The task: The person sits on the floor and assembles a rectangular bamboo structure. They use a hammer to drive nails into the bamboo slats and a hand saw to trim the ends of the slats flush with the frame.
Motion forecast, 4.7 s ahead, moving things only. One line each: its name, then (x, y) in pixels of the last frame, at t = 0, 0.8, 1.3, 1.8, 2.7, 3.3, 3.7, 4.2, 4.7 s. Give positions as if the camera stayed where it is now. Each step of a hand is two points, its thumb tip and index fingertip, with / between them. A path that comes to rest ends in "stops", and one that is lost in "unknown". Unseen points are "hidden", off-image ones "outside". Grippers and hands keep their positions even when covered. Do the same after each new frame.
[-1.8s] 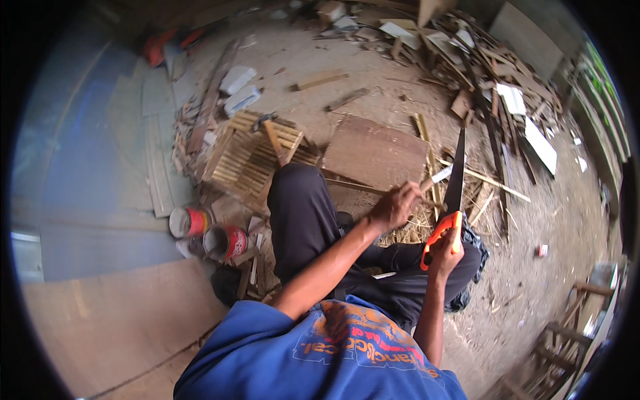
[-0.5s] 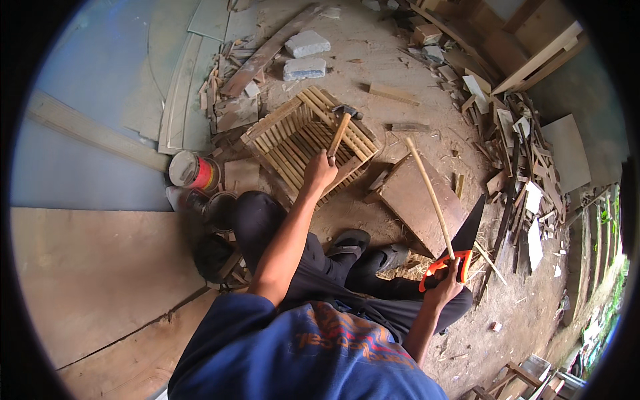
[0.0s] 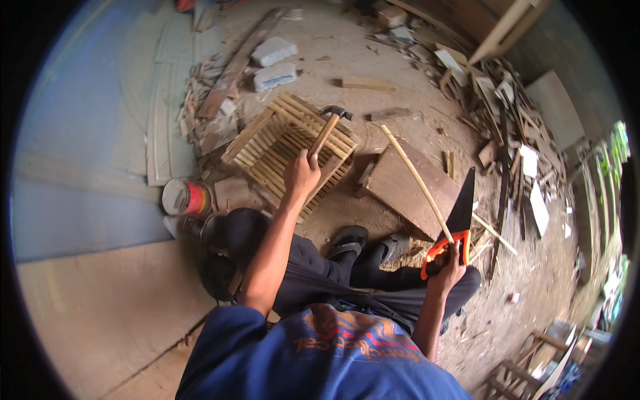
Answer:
hand saw with orange handle: (459, 222) (465, 256) (442, 215) (375, 165) (425, 230) (387, 216) (404, 216) (404, 217) (384, 204)
wooden-handled hammer: (324, 134) (400, 184) stops
long bamboo slat: (419, 182) (443, 210) (384, 197) (303, 186) (314, 179) (313, 175) (308, 173) stops
rectangular bamboo slat crate: (291, 155) (295, 156) (296, 167) (299, 177) (299, 177) (299, 177) (296, 176) (289, 174) (293, 173)
left hand: (316, 156)/(310, 157) (330, 170)/(318, 158) (338, 181)/(330, 204) (278, 183)/(298, 171) (305, 176)/(298, 183) (338, 166)/(325, 157) (337, 238)/(318, 223) (344, 220)/(324, 211) (327, 150)/(317, 158)
right hand: (459, 243)/(449, 247) (458, 273)/(453, 271) (429, 241)/(427, 241) (373, 195)/(374, 195) (418, 272)/(419, 267) (386, 257)/(387, 254) (400, 254)/(401, 252) (402, 255)/(404, 252) (385, 246)/(388, 241)

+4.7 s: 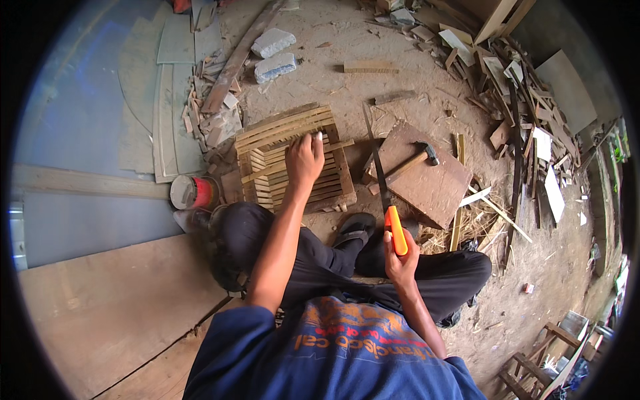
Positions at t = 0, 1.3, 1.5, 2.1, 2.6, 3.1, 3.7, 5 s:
hand saw with orange handle: (384, 190) (357, 178) (356, 175) (354, 184) (359, 198) (359, 206) (357, 175) (362, 204)
left hand: (324, 136)/(315, 145) (327, 125)/(328, 143) (328, 124)/(330, 143) (327, 130)/(327, 140) (329, 126)/(331, 141) (325, 129)/(327, 140) (329, 124)/(332, 142) (327, 129)/(329, 145)
right hand: (385, 234)/(389, 229) (364, 222)/(369, 228) (363, 218)/(368, 224) (360, 227)/(365, 232) (363, 245)/(367, 247) (364, 252)/(369, 254) (366, 216)/(366, 220) (367, 251)/(369, 254)

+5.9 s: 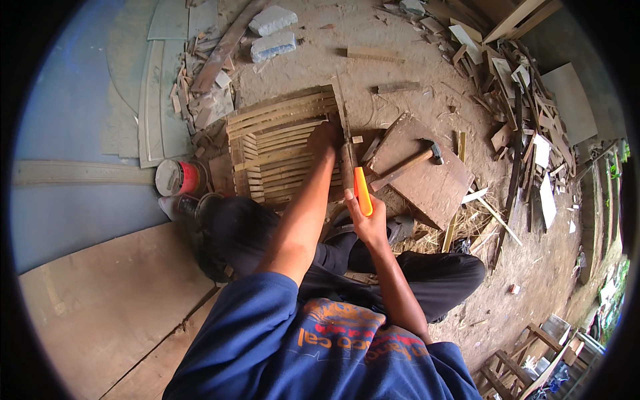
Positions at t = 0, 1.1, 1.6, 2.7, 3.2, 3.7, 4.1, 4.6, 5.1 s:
hand saw with orange handle: (352, 155) (354, 150) (351, 149) (363, 196) (358, 190) (357, 174) (361, 196) (358, 183) (352, 152)
right hand: (346, 193)/(351, 206) (356, 195)/(359, 204) (353, 193)/(356, 202) (366, 247)/(365, 253) (361, 244)/(362, 252) (360, 224)/(364, 232) (361, 249)/(362, 255) (362, 233)/(362, 240) (354, 200)/(362, 203)

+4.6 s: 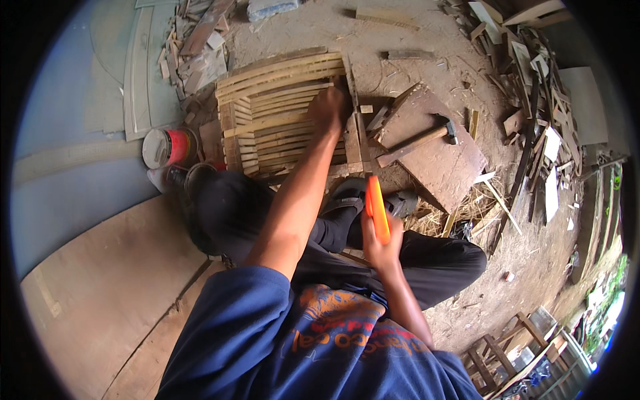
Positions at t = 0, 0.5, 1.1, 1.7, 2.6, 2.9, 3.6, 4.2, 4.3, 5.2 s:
hand saw with orange handle: (365, 158) (360, 122) (367, 104) (363, 113) (364, 124) (376, 196) (367, 169) (368, 158) (362, 113) (362, 192)
right hand: (366, 215)/(366, 221) (359, 177)/(367, 180) (369, 150)/(373, 157) (367, 156)/(369, 161) (360, 181)/(363, 182) (374, 259)/(375, 263) (364, 229)/(365, 229) (362, 221)/(365, 225) (358, 169)/(360, 172) (359, 262)/(360, 261)

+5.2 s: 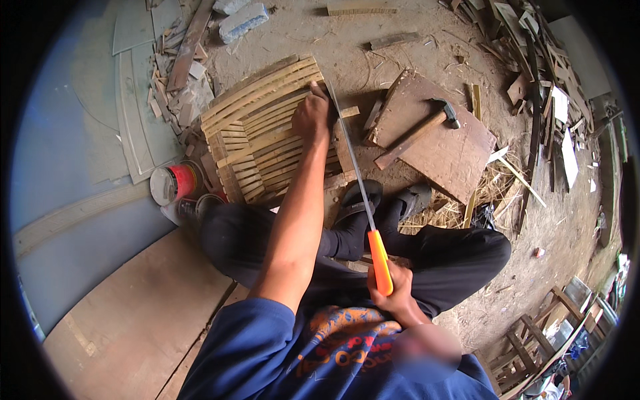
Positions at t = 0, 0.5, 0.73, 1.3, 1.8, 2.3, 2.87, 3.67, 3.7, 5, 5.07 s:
hand saw with orange handle: (364, 200) (358, 171) (348, 140) (363, 149) (374, 194) (373, 202) (374, 207) (336, 124) (336, 128) (369, 203) (371, 200)
right hand: (371, 274)/(372, 273) (362, 253)/(367, 244) (354, 216)/(358, 208) (373, 216)/(374, 217) (379, 267)/(381, 268) (378, 272)/(381, 276) (375, 274)/(378, 272) (346, 198)/(350, 193) (342, 197)/(346, 191) (375, 275)/(379, 279) (376, 269)/(379, 271)

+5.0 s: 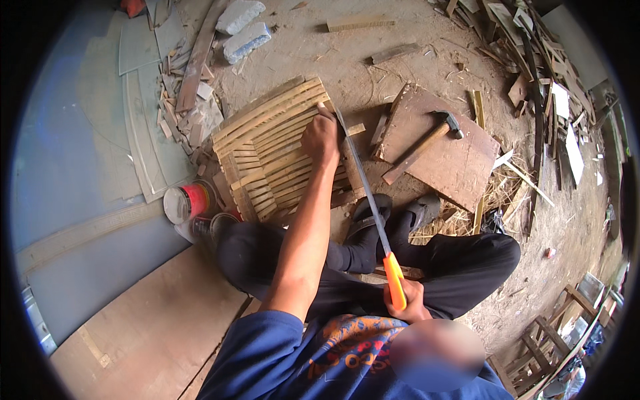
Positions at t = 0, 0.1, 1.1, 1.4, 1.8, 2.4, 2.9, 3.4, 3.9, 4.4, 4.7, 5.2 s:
hand saw with orange handle: (377, 218) (378, 215) (384, 215) (348, 137) (365, 173) (357, 151) (369, 179) (371, 199) (365, 162) (359, 170) (377, 210) (375, 171)
long bamboo slat: (297, 156) (295, 157) (296, 156) (298, 154) (296, 156) (296, 155) (296, 156) (295, 157) (299, 154) (298, 158) (298, 158) (299, 170)
left hand: (324, 109)/(323, 128) (318, 111)/(319, 128) (322, 105)/(329, 129) (326, 105)/(334, 126) (322, 106)/(329, 129) (323, 104)/(329, 127) (321, 103)/(326, 127) (317, 107)/(323, 129) (327, 107)/(328, 126) (313, 95)/(324, 115) stops
right hand: (385, 287)/(389, 291) (386, 281)/(390, 283) (391, 282)/(394, 283) (357, 195)/(362, 197) (375, 241)/(378, 244) (366, 218)/(367, 216) (376, 250)/(378, 246) (381, 269)/(383, 268) (375, 208)/(384, 211) (368, 212)/(375, 219) (385, 262)/(393, 268) (384, 211)/(391, 219)

